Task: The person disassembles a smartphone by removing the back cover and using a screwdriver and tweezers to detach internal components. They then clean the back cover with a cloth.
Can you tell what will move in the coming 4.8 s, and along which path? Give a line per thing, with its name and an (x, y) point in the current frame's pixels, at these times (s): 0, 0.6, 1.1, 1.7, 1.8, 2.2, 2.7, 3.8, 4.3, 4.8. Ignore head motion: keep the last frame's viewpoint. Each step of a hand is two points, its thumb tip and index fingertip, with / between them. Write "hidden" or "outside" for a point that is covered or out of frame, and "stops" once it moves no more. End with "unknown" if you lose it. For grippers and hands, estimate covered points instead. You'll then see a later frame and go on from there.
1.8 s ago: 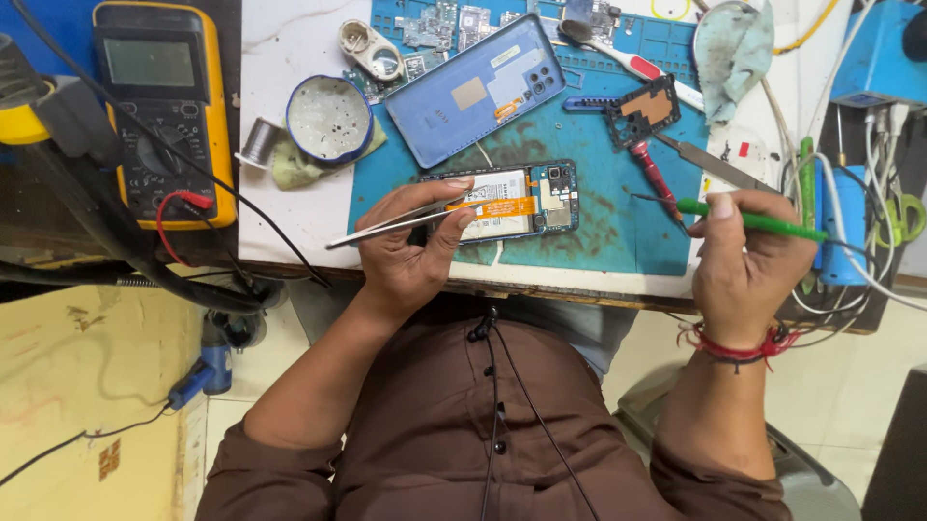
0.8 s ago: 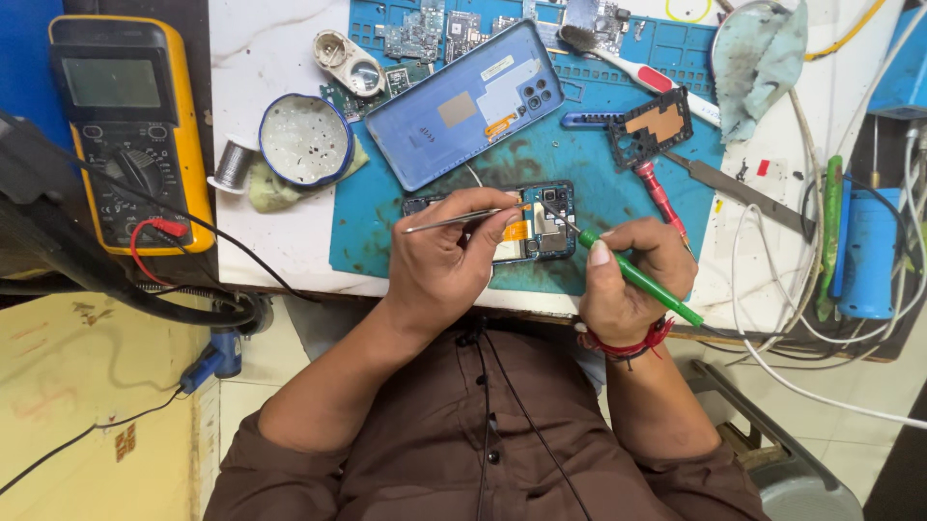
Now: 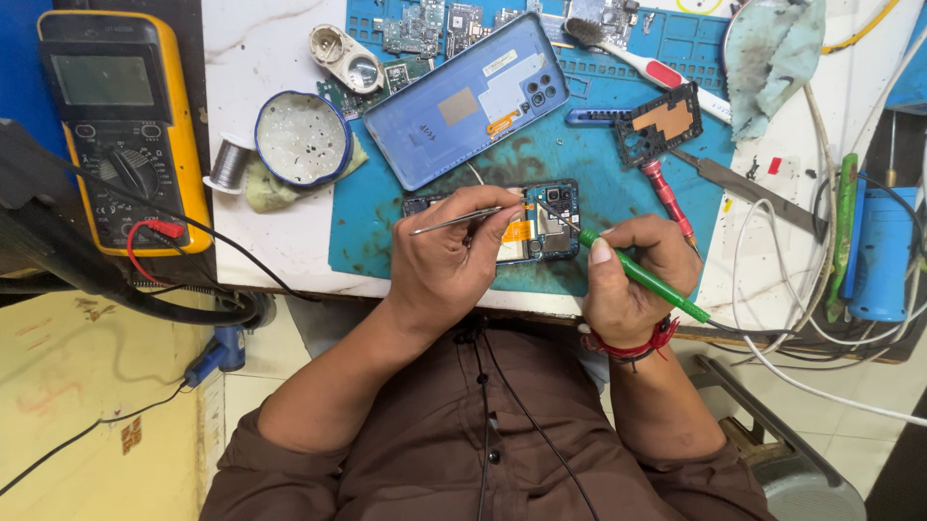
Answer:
metal tweezers: (466, 219) (468, 221) (468, 222) (468, 224) (466, 222) (450, 240) (456, 250) (459, 252) (455, 260) (400, 310)
green-handled soldering iron: (626, 265) (624, 266) (624, 266) (622, 266) (623, 266) (624, 266) (623, 265) (625, 269) (637, 242) (586, 237)
left hand: (511, 211)/(509, 196) (513, 211)/(510, 197) (514, 212)/(509, 197) (515, 213)/(510, 199) (514, 213)/(509, 198) (501, 222)/(494, 210) (504, 226)/(496, 221) (507, 225)/(497, 222) (506, 232)/(494, 227) (467, 307)/(462, 293)
right hand: (603, 241)/(616, 236) (602, 241)/(614, 239) (602, 241)/(614, 239) (601, 241)/(614, 239) (601, 241)/(614, 239) (603, 241)/(615, 238) (600, 240)/(613, 238) (602, 246)/(614, 244) (604, 239)/(614, 207) (531, 282)/(564, 213)

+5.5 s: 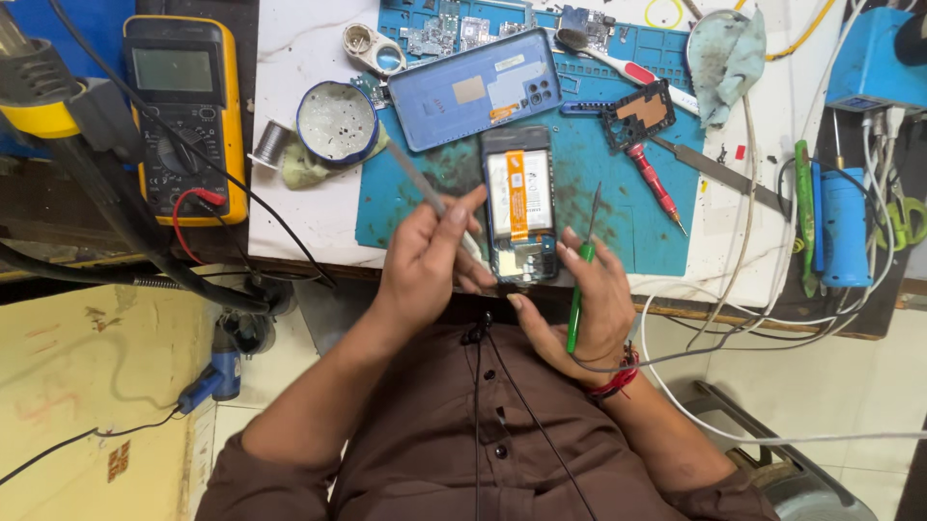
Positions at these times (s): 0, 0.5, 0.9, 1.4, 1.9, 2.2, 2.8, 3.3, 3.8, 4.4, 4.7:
opened smartphone with exposed battery: (520, 205) (535, 185) (520, 176) (517, 173) (517, 173) (518, 171) (526, 168) stops
metal tweezers: (432, 198) (452, 167) (275, 157) (276, 141) (275, 142) (267, 141) (426, 198) (442, 201) (448, 200) (435, 196) (432, 196)
green-handled soldering iron: (582, 275) (576, 262) (549, 209) (564, 207) (565, 208) (570, 208) (602, 260) (591, 268) stops
left hand: (454, 207)/(473, 225) (457, 155)/(481, 157) (312, 134)/(299, 115) (316, 119)/(303, 106) (313, 120)/(304, 110) (302, 119)/(298, 111) (472, 196)/(466, 189) (485, 199)/(480, 193) (489, 201)/(480, 194) (481, 195)/(473, 190) (477, 192)/(471, 188)
right hand: (519, 293)/(568, 246) (519, 279)/(562, 228) (499, 236)/(533, 176) (507, 232)/(544, 179) (512, 229)/(545, 177) (522, 226)/(554, 178) (581, 243)/(591, 231) (572, 251)/(582, 245) (566, 248)/(577, 243) (561, 245)/(572, 241) (567, 251)/(577, 247)

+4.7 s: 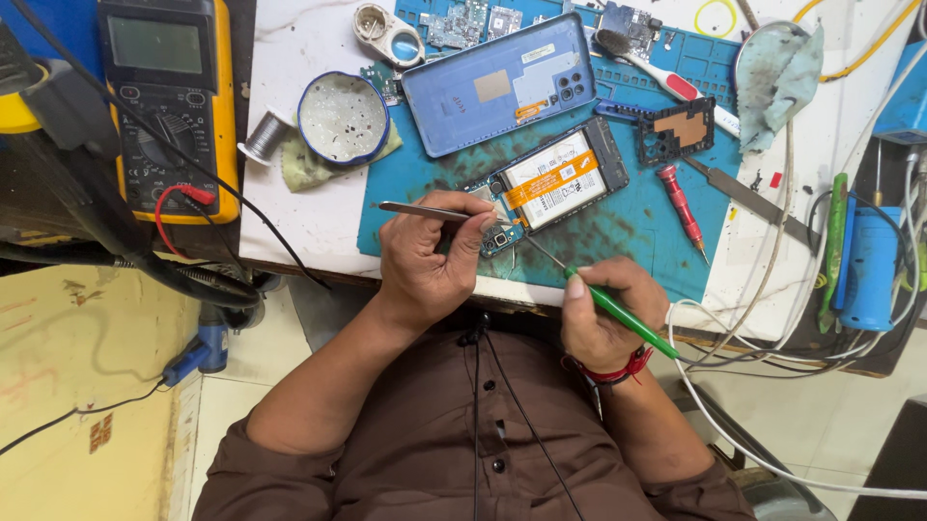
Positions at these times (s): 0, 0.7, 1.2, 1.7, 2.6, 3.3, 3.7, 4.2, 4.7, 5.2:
opened smartphone with exposed battery: (542, 185) (542, 185) (542, 185) (542, 185) (542, 185) (542, 185) (542, 185) (542, 185) (542, 185) (563, 195)
metal tweezers: (440, 214) (448, 210) (453, 216) (453, 215) (451, 216) (438, 213) (440, 206) (424, 194) (451, 228) (444, 234)
green-handled soldering iron: (600, 295) (600, 306) (597, 308) (595, 309) (584, 304) (609, 298) (625, 473) (638, 369) (646, 302) (620, 252)
left hand: (490, 214)/(483, 208) (493, 214)/(484, 206) (498, 218)/(488, 212) (499, 217)/(490, 211) (496, 218)/(490, 212) (487, 212)/(481, 204) (492, 204)/(485, 199) (478, 207)/(474, 198) (496, 219)/(490, 214) (489, 243)/(490, 233)
right hand: (580, 278)/(591, 273) (579, 283)/(592, 277) (574, 286)/(586, 280) (573, 285)/(582, 281) (563, 283)/(575, 278) (588, 280)/(595, 263) (576, 467)/(598, 463) outside (575, 290)/(643, 241) (546, 274)/(633, 204)

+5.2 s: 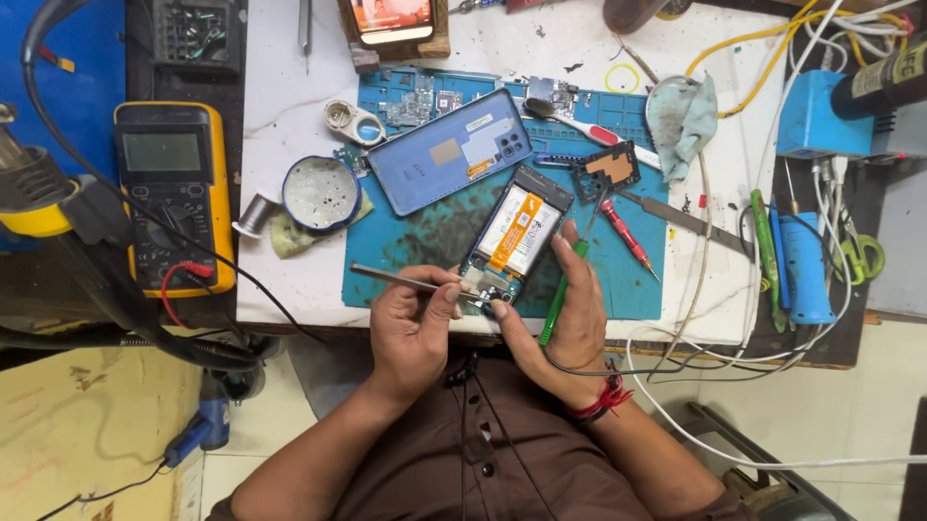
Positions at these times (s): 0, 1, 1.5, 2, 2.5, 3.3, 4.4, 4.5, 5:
opened smartphone with exposed battery: (516, 239) (524, 244) (476, 248) (446, 231) stops
metal tweezers: (414, 284) (388, 192) (352, 214) (398, 255) (425, 261) stops
green-handled soldering iron: (565, 282) (567, 278) (535, 251) (518, 256) (595, 282) (579, 287) stops
left hand: (454, 287)/(454, 279) (410, 197)/(415, 194) (382, 206)/(380, 199) (439, 249)/(434, 239) (467, 258)/(461, 253) stops
right hand: (508, 309)/(565, 240) (495, 316)/(567, 245) (490, 296)/(516, 218) (473, 297)/(509, 228) (573, 268)/(578, 260) (556, 271)/(564, 267) (554, 278)/(561, 275) stops

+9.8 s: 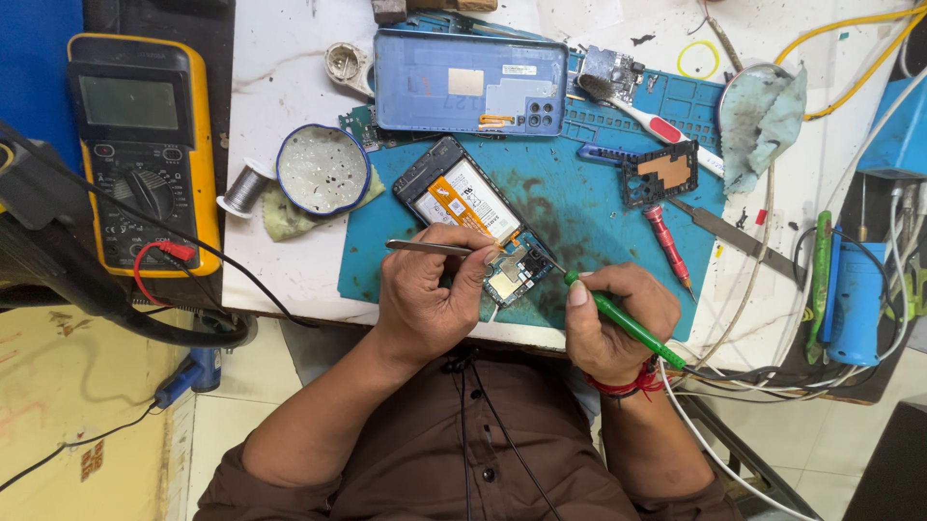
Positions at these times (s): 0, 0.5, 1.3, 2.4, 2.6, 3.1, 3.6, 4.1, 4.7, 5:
metal tweezers: (445, 249) (445, 249) (444, 250) (419, 256) (431, 269) (446, 277) (456, 268) stops
green-handled soldering iron: (601, 302) (601, 301) (637, 303) (564, 254) (565, 249) (613, 282) (603, 290) (599, 285) stops
left hand: (492, 248)/(485, 242) (492, 248)/(484, 244) (491, 251)/(482, 247) (474, 252)/(466, 242) (477, 258)/(467, 248) (503, 247)/(493, 238) (510, 249)/(497, 239) stops
right hand: (579, 282)/(589, 281) (579, 282)/(589, 281) (613, 273)/(623, 268) (519, 299)/(542, 230) (526, 291)/(543, 224) (592, 260)/(606, 244) (577, 266)/(584, 263) (570, 263)/(577, 259) stops

